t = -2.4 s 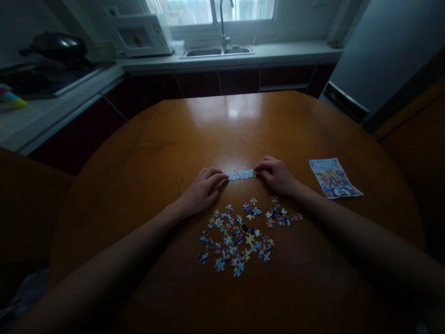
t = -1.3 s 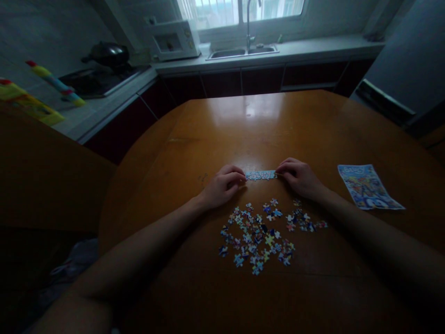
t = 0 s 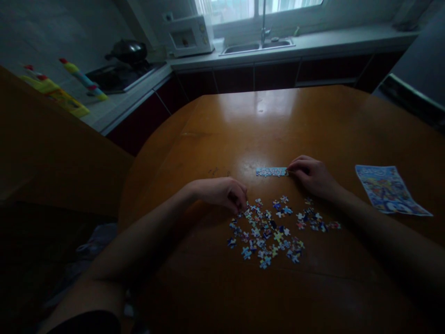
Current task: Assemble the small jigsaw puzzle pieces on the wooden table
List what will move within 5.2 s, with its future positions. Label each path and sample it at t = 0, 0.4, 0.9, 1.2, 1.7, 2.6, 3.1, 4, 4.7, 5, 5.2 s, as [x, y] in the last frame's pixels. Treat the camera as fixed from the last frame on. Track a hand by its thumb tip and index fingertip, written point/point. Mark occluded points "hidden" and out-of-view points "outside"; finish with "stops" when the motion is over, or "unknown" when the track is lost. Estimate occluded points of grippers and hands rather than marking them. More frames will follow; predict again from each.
left hand: [241, 218]/[245, 218] [235, 225]/[237, 218] [238, 223]/[235, 209] [238, 223]/[235, 207] [242, 210]/[235, 202] [244, 206]/[235, 200] stops

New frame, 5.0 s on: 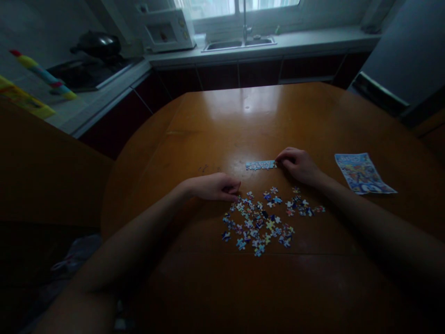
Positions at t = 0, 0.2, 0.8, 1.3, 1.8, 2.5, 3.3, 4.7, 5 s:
small greenish-blue jigsaw piece: hidden hidden hidden hidden [243, 208] [221, 205] hidden [222, 205] [222, 205]
left hand: [238, 202]/[226, 194] [238, 201]/[227, 194] [243, 209]/[243, 207] [245, 216]/[246, 216] [241, 210]/[239, 211] [227, 205]/[228, 203] [239, 209]/[242, 210] [253, 183]/[249, 181] [254, 184]/[249, 183]
right hand: [283, 162]/[277, 164] [282, 161]/[277, 164] [282, 162]/[276, 164] [282, 161]/[276, 163] [282, 161]/[276, 164] [282, 161]/[276, 164] [282, 161]/[277, 163] [260, 185]/[257, 186] [260, 186]/[258, 190]

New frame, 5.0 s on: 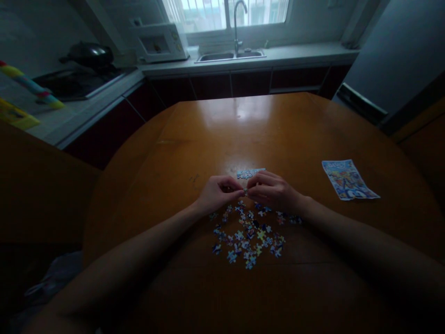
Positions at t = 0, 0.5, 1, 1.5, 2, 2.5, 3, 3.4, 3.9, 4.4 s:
small pale blue jigsaw piece: [246, 192] [260, 183] [266, 178] stops
left hand: [246, 193]/[241, 193] [236, 177]/[240, 183] [224, 168]/[229, 171] [227, 171]/[231, 174] [228, 172]/[232, 175] [228, 172]/[232, 175] [228, 172]/[232, 175] [234, 182]/[238, 183] [251, 220]/[251, 213] [252, 218]/[256, 216]
right hand: [252, 196]/[249, 199] [264, 186]/[262, 189] [268, 179]/[267, 182] [267, 179]/[266, 183] [270, 175]/[265, 176] [271, 175]/[264, 179] [271, 176]/[267, 182] [275, 173]/[266, 176] stops

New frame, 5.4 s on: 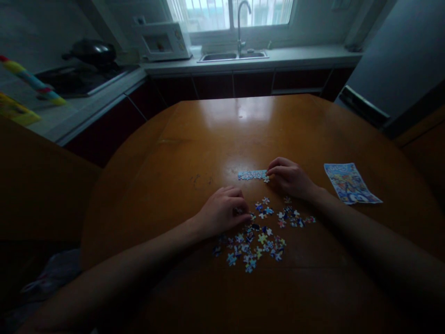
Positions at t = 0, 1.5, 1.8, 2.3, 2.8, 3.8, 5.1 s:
left hand: [251, 216]/[247, 213] [225, 173]/[225, 178] [226, 175]/[226, 179] [225, 178]/[227, 179] [225, 178]/[227, 179] [243, 226]/[243, 226] [238, 244]/[249, 248]

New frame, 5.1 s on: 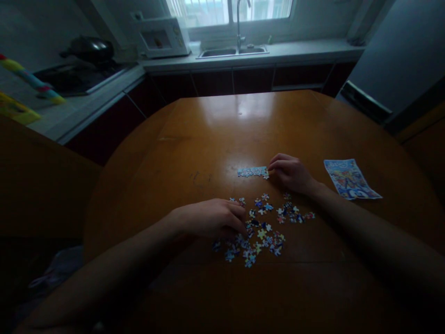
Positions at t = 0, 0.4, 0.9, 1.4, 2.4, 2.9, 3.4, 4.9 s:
left hand: [237, 239]/[249, 243] [238, 238]/[243, 244] [233, 177]/[235, 176] [237, 181]/[235, 180] [239, 176]/[238, 177] [238, 177]/[239, 176] [241, 180]/[244, 180] [240, 180]/[243, 179]

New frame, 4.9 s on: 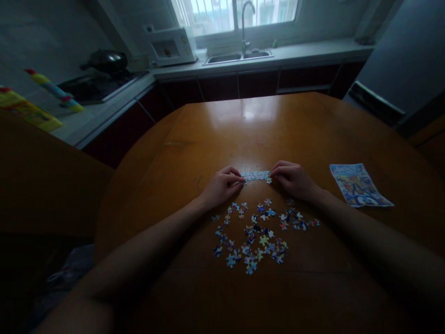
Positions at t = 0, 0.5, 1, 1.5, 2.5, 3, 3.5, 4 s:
right hand: [278, 176]/[271, 181] [274, 178]/[268, 183] [276, 179]/[269, 185] [276, 179]/[269, 184] [276, 176]/[270, 181] [277, 177]/[269, 182] [275, 175]/[268, 177] [271, 182]/[263, 186]

